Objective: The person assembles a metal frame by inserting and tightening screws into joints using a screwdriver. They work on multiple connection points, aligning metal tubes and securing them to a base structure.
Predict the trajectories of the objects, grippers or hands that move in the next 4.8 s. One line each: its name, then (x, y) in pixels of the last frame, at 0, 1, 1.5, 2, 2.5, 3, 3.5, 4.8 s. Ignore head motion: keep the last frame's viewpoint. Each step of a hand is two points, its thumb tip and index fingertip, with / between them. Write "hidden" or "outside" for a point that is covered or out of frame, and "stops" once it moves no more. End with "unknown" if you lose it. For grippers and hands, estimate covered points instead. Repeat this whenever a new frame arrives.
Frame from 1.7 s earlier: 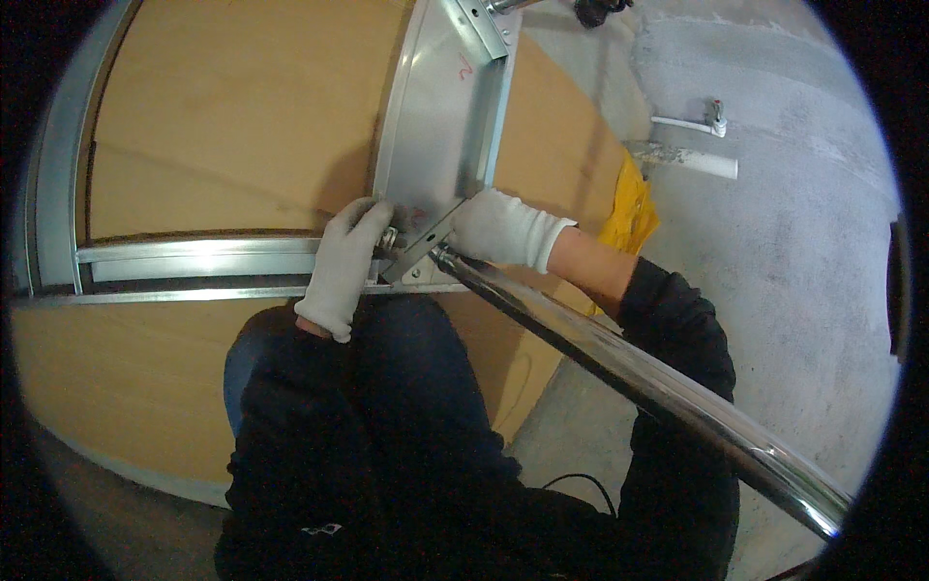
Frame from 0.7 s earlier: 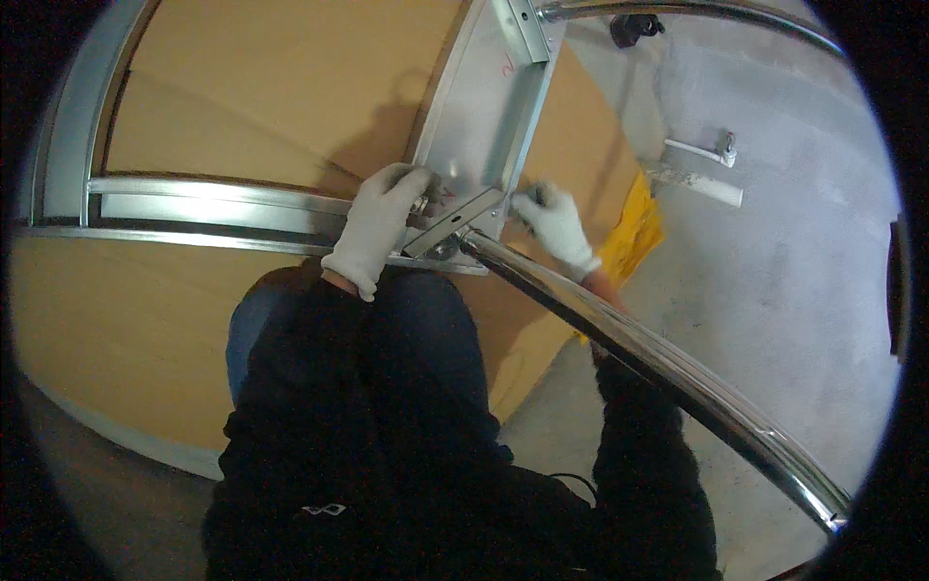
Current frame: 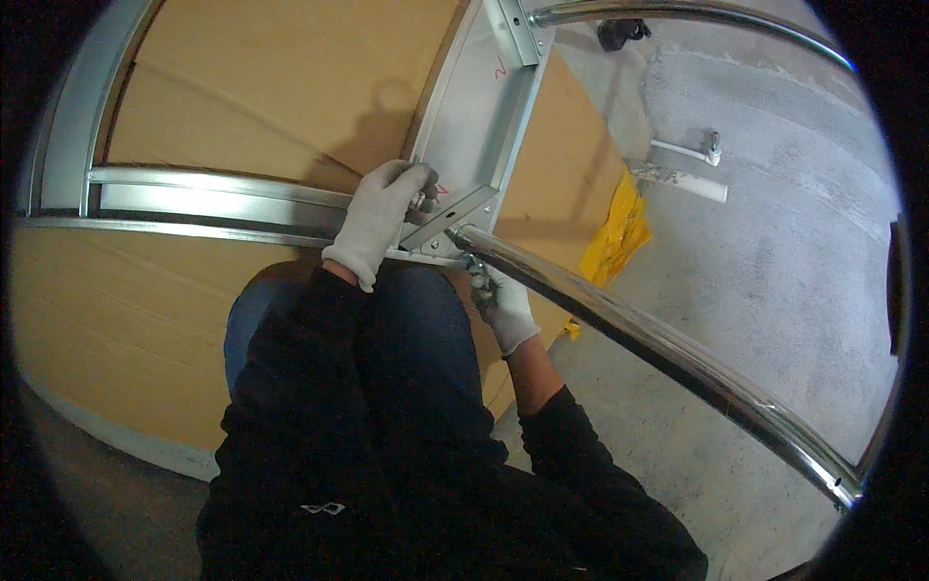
right hand: (486, 262)/(479, 262) (487, 263)/(479, 258) (490, 252)/(481, 252) (475, 247)/(474, 236) (497, 246)/(489, 251) (498, 259)/(486, 258) stops

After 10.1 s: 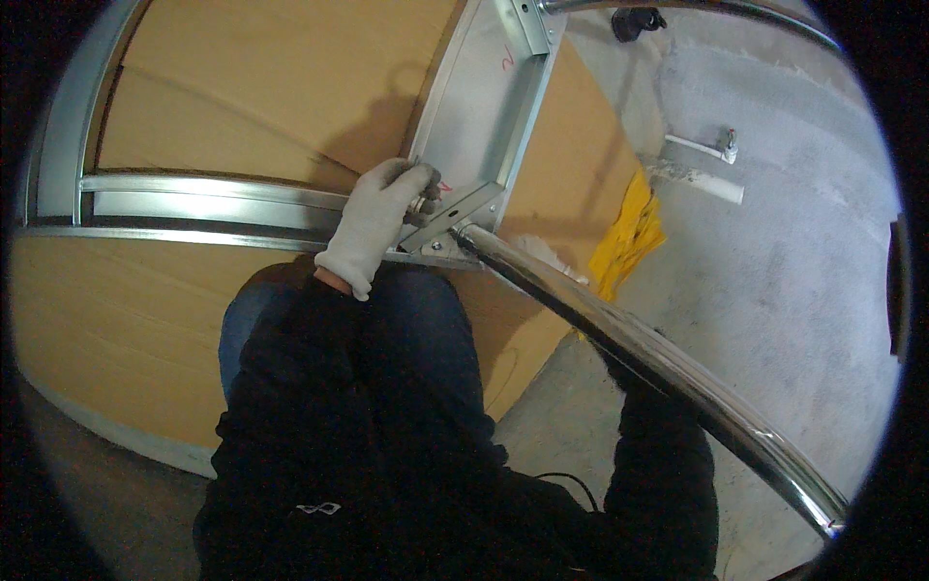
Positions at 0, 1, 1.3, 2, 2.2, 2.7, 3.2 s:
right hand: (501, 271)/(495, 261) (481, 255)/(485, 242) (483, 245)/(484, 248) (506, 264)/(494, 260) stops

